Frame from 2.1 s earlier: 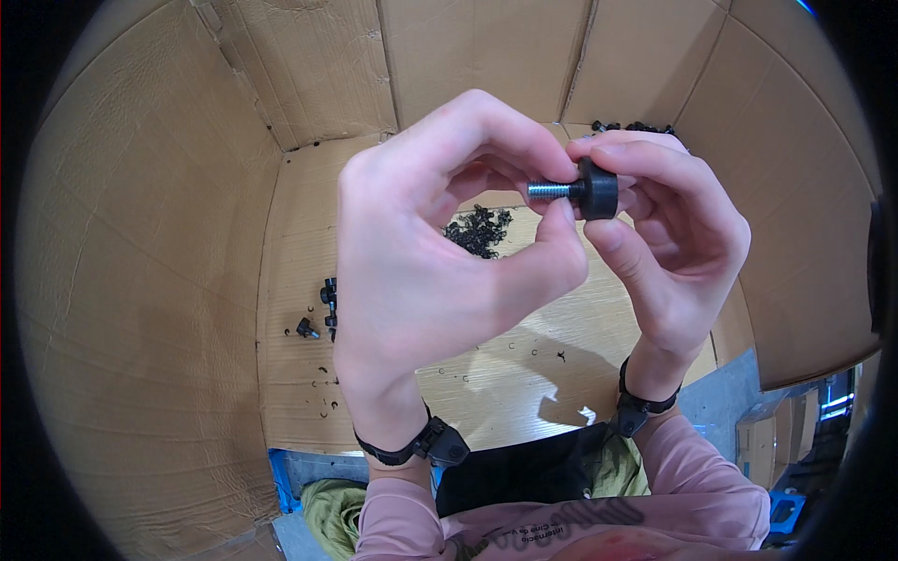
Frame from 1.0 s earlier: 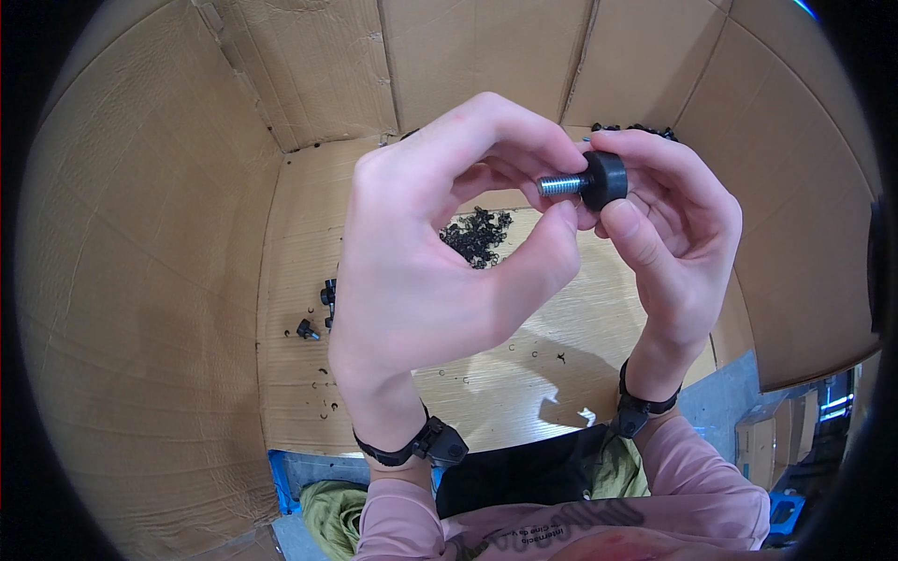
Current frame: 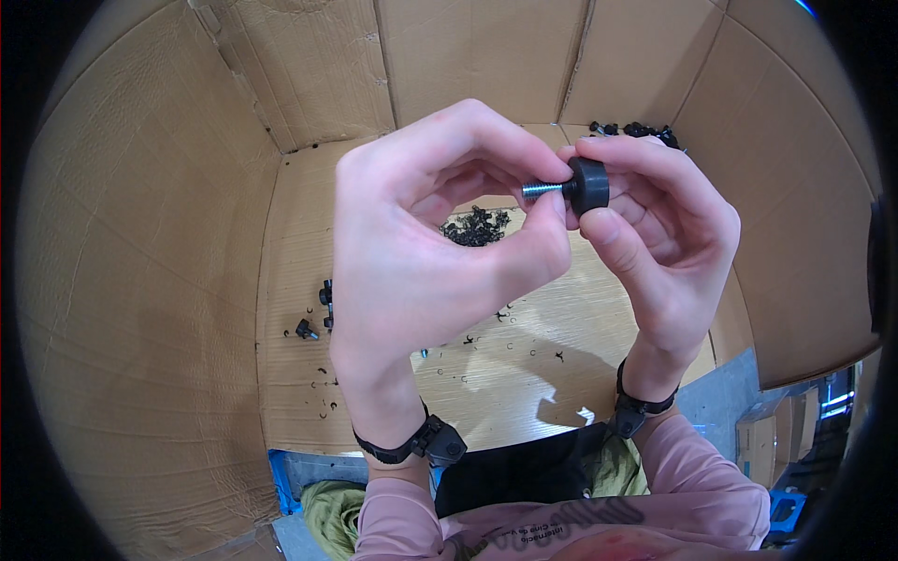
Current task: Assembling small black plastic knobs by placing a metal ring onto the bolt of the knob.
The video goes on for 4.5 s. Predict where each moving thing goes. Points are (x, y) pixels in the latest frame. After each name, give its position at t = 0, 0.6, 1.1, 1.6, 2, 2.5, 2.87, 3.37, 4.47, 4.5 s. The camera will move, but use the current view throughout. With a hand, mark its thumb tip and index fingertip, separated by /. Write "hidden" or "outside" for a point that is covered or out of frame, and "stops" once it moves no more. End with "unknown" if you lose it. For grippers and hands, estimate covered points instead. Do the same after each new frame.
black plastic knob with bolt: (575, 187) (579, 184) (581, 183) (579, 181) (582, 172) (587, 173) (580, 220) (561, 167) (551, 172) (552, 172)
left hand: (558, 210)/(554, 161) (552, 209)/(559, 157) (550, 208)/(561, 157) (542, 206)/(552, 155) (548, 202)/(559, 147) (568, 200)/(563, 142) (511, 163)/(520, 129) (500, 144)/(506, 125) (540, 187)/(528, 162) (543, 187)/(529, 161)
right hand: (587, 221)/(593, 137) (591, 221)/(596, 131) (589, 219)/(596, 135) (598, 201)/(591, 127) (604, 183)/(591, 125) (613, 180)/(597, 124) (615, 218)/(586, 156) (581, 201)/(587, 136) (571, 209)/(569, 173) (571, 208)/(568, 171)

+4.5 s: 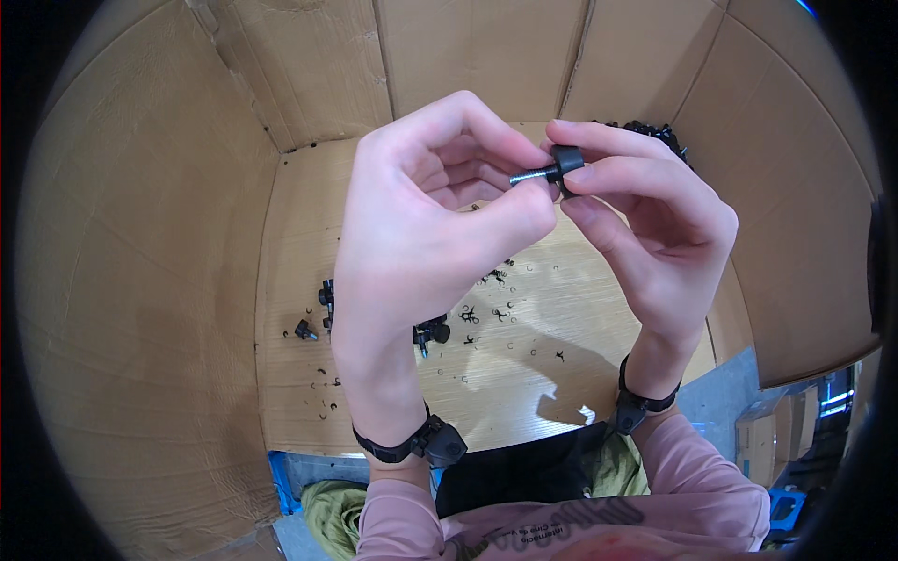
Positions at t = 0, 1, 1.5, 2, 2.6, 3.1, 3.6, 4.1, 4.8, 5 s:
black plastic knob with bolt: (556, 171) (580, 167) (577, 176) (564, 187) (568, 186) (569, 189) (569, 198) (563, 193) (561, 183) (559, 181)
left hand: (547, 186)/(533, 160) (566, 199)/(557, 147) (552, 185)/(546, 154) (557, 204)/(539, 162) (569, 211)/(541, 164) (544, 206)/(535, 168) (544, 216)/(529, 182) (556, 213)/(527, 174) (544, 204)/(532, 165) (541, 205)/(533, 162)
right hand: (575, 208)/(573, 170) (594, 207)/(606, 140) (586, 219)/(595, 160) unknown

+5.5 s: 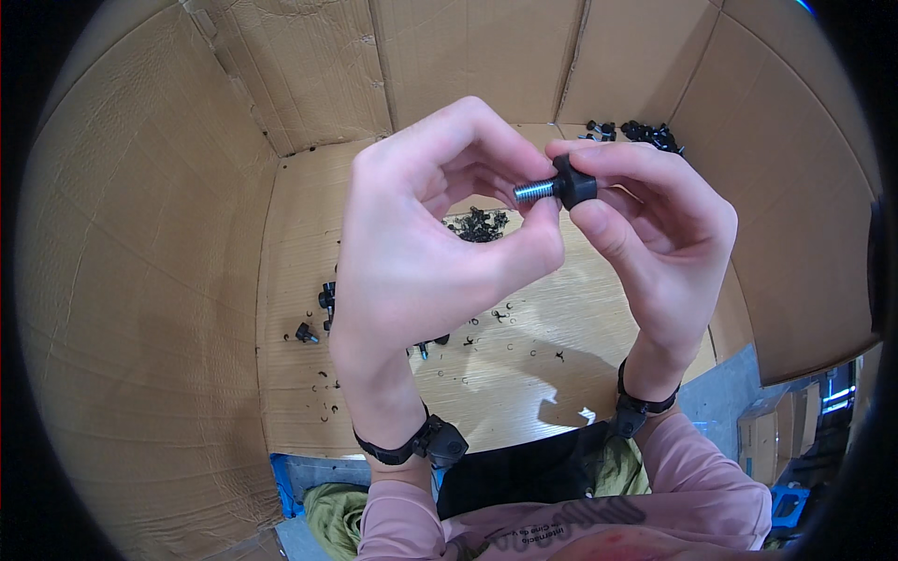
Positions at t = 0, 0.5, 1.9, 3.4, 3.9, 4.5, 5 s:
black plastic knob with bolt: (564, 185) (568, 156) (604, 156) (586, 175) (613, 137) (581, 155) (596, 151)
thin black plastic strip: hidden hidden (562, 170) hidden (572, 159) (548, 145) hidden
left hand: (547, 213)/(540, 165) (550, 185)/(542, 152) (514, 193)/(516, 167) (522, 168)/(547, 137) (525, 179)/(531, 159) (527, 130)/(515, 107) (539, 168)/(558, 144)
right hand: (579, 216)/(586, 149) (580, 196)/(592, 129) (627, 171)/(633, 114) (612, 180)/(603, 132) (634, 154)/(639, 106) (588, 173)/(598, 123) (617, 163)/(605, 118)

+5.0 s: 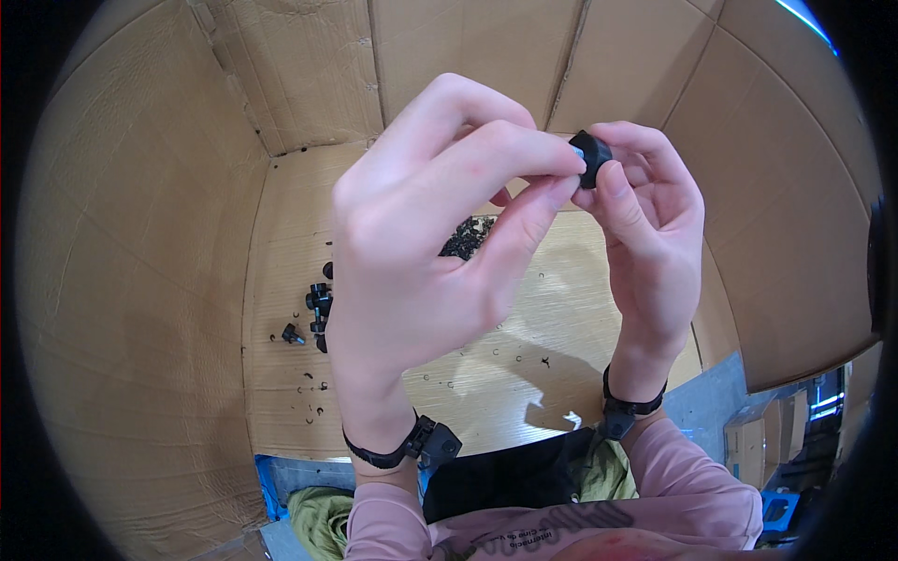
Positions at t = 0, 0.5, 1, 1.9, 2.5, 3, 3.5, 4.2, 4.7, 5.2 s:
black plastic knob with bolt: (588, 157) (597, 191) (613, 155) (621, 135) hidden hidden hidden hidden hidden hidden
black plastic knob with bolt: hidden hidden hidden hidden hidden hidden (504, 168) (552, 187) (552, 202) (544, 203)
small cluster of black rings: hidden hidden hidden hidden hidden hidden hidden (543, 209) (541, 231) (538, 229)
left hand: (532, 172)/(552, 150) (556, 164)/(563, 133) (603, 194)/(584, 179) (423, 155)/(424, 142) (420, 174)/(408, 165) (402, 180)/(410, 166) (468, 165)/(471, 153) (513, 203)/(525, 160) (511, 211)/(519, 178) (500, 210)/(513, 179)
right hand: (608, 170)/(597, 126) (614, 161)/(587, 138) (658, 167)/(618, 138) (626, 138)/(631, 127) (446, 260)/(438, 249) (449, 273)/(455, 259) (529, 184)/(520, 141) (582, 183)/(561, 157) (571, 194)/(564, 169) (564, 213)/(562, 172)

